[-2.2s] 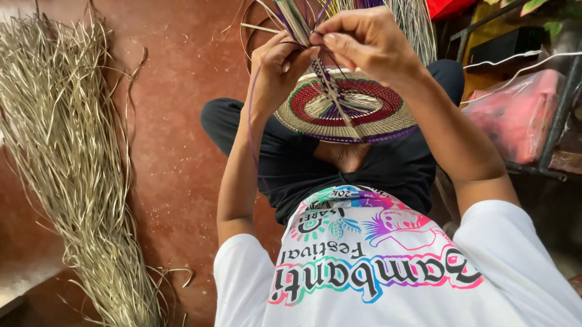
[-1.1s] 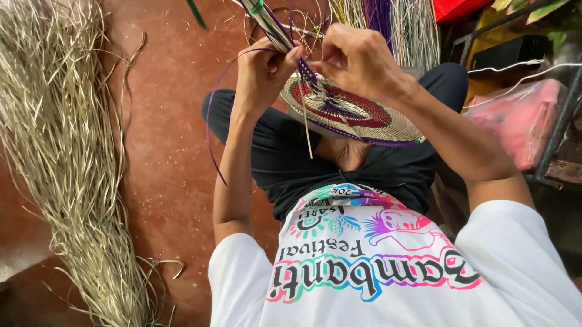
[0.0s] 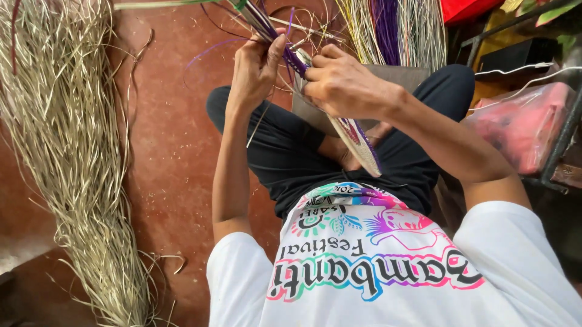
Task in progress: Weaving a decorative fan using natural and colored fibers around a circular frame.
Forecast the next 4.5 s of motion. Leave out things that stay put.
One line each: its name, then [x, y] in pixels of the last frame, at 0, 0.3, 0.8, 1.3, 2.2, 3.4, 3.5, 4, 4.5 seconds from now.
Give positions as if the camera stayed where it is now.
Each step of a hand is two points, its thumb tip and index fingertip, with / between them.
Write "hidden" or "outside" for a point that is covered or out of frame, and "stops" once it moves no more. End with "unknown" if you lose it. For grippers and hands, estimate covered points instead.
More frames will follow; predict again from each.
woven fiber fan with red and purple bands: [331, 107] [333, 105] [336, 98] [350, 119] [362, 121] [364, 122] [362, 121] [365, 120] [372, 115]
left hand: [284, 41]/[286, 35] [295, 53]/[295, 42] [297, 60]/[304, 59] [317, 68]/[313, 56] [345, 55]/[335, 63] [348, 60]/[343, 69] [344, 54]/[335, 70] [358, 61]/[345, 60] [358, 63]/[359, 60]
right hand: [313, 97]/[317, 96] [301, 63]/[324, 67] [314, 29]/[297, 29] [322, 94]/[347, 95] [347, 41]/[356, 50] [352, 36]/[352, 41] [357, 52]/[366, 67] [365, 48]/[377, 64] [361, 47]/[375, 16]

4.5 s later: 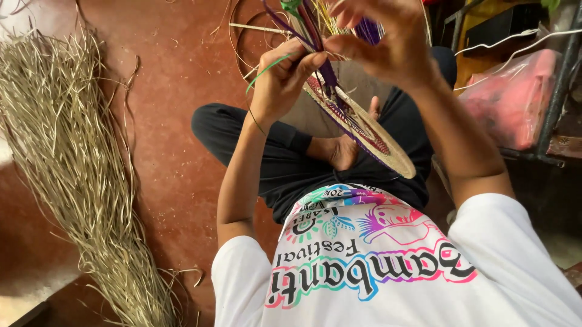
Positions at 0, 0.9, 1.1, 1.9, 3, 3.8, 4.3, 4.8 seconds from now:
woven fiber fan with red and purple bands: [346, 111] [338, 108] [325, 104] [350, 114] [344, 110] [344, 110] [344, 109] [343, 116]
left hand: [324, 60]/[327, 56] [312, 52]/[309, 35] [296, 47]/[295, 48] [320, 52]/[318, 39] [321, 40]/[322, 40] [317, 37]/[309, 55] [324, 47]/[309, 58] [326, 53]/[323, 58]
right hand: [323, 44]/[333, 10] [305, 24]/[297, 28] unknown

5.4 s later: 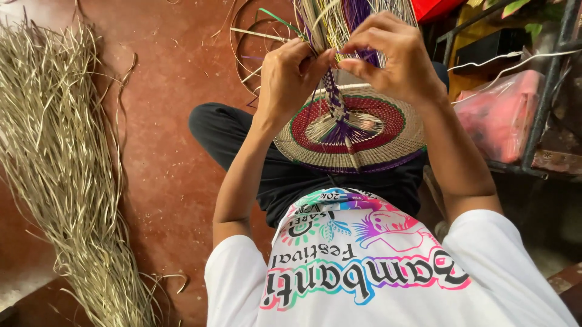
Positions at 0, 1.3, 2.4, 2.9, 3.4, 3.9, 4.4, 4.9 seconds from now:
woven fiber fan with red and purple bands: [344, 120] [340, 107] [332, 109] [344, 122] [349, 119] stops
left hand: [332, 55]/[318, 64] [310, 44]/[312, 33] [296, 55]/[301, 47] [312, 67]/[313, 56] [330, 56]/[330, 57] [323, 65]/[321, 61] [325, 51]/[314, 67] [338, 58]/[327, 61]
right hand: [341, 69]/[348, 62] [322, 41]/[325, 49] [295, 77]/[298, 44] [309, 87]/[328, 86] [317, 19]/[329, 26] [349, 47]/[349, 43] [334, 86]/[335, 92] [348, 40]/[343, 45]

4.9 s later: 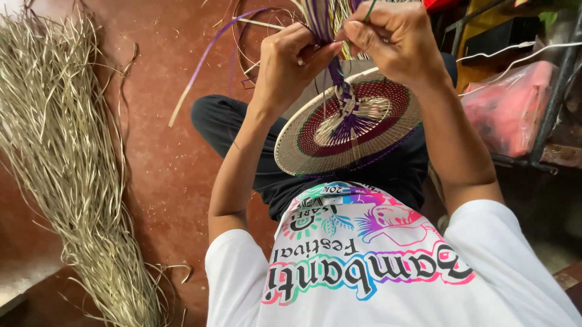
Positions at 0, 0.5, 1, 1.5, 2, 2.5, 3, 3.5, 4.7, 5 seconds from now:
woven fiber fan with red and purple bands: [349, 109] [343, 100] [328, 96] [334, 102] [342, 97] [363, 100] [362, 100] [366, 101] [369, 113] [368, 112]
left hand: [337, 47]/[327, 51] [336, 43]/[333, 44] [321, 36]/[317, 31] [319, 46]/[314, 47] [296, 67]/[297, 50] [336, 42]/[338, 37] [335, 40]/[337, 32] [331, 34]/[329, 36] [345, 39]/[343, 52] [343, 39]/[352, 35]
right hand: [349, 28]/[343, 34] [336, 30]/[343, 13] [329, 74]/[335, 42] [356, 13]/[331, 5] [293, 69]/[298, 58] [340, 44]/[339, 37] [317, 10]/[322, 13] [322, 84]/[333, 75] [360, 12]/[358, 21] [360, 19]/[361, 20]

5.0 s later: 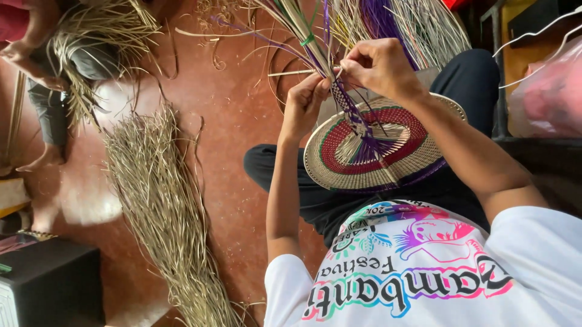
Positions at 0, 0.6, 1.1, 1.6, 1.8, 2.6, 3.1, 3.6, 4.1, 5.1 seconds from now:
left hand: [328, 84]/[338, 78] [332, 86]/[334, 87] [337, 95]/[333, 83] [328, 89]/[315, 106] [328, 83]/[315, 103] [327, 96]/[329, 92] [312, 83]/[309, 72] [324, 97]/[320, 92] [297, 91]/[302, 82] [304, 100]/[303, 106]
right hand: [346, 61]/[347, 62] [330, 93]/[338, 104] [343, 96]/[344, 96] [332, 80]/[335, 81] [336, 114]/[346, 120] [334, 80]/[329, 64] [319, 129]/[331, 130] [323, 92]/[313, 93] [325, 109]/[321, 110] [312, 93]/[297, 95]

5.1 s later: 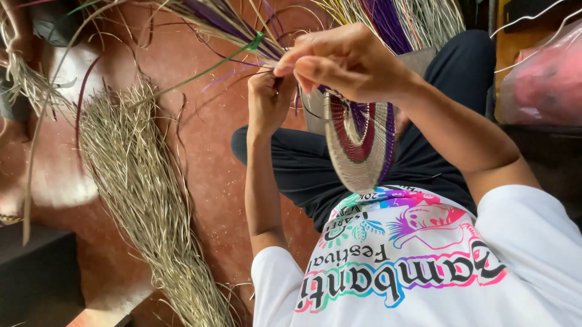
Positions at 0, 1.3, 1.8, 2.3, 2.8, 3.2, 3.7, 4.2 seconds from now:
woven fiber fan with red and purple bands: [356, 113] [373, 118] [369, 122] [370, 121] [367, 122] [369, 118] [365, 120] [347, 120]
left hand: [294, 75]/[292, 82] [317, 64]/[321, 63] [329, 73]/[323, 69] [323, 71]/[323, 72] [327, 71]/[319, 69] [326, 67]/[329, 65] [318, 69]/[322, 50] [304, 70]/[304, 59]
right hand: [302, 68]/[285, 71] [315, 118]/[319, 120] [332, 56]/[341, 61] [308, 54]/[308, 38] [333, 76]/[346, 65] [387, 65]/[348, 59] [328, 86]/[328, 93] [335, 76]/[332, 75]

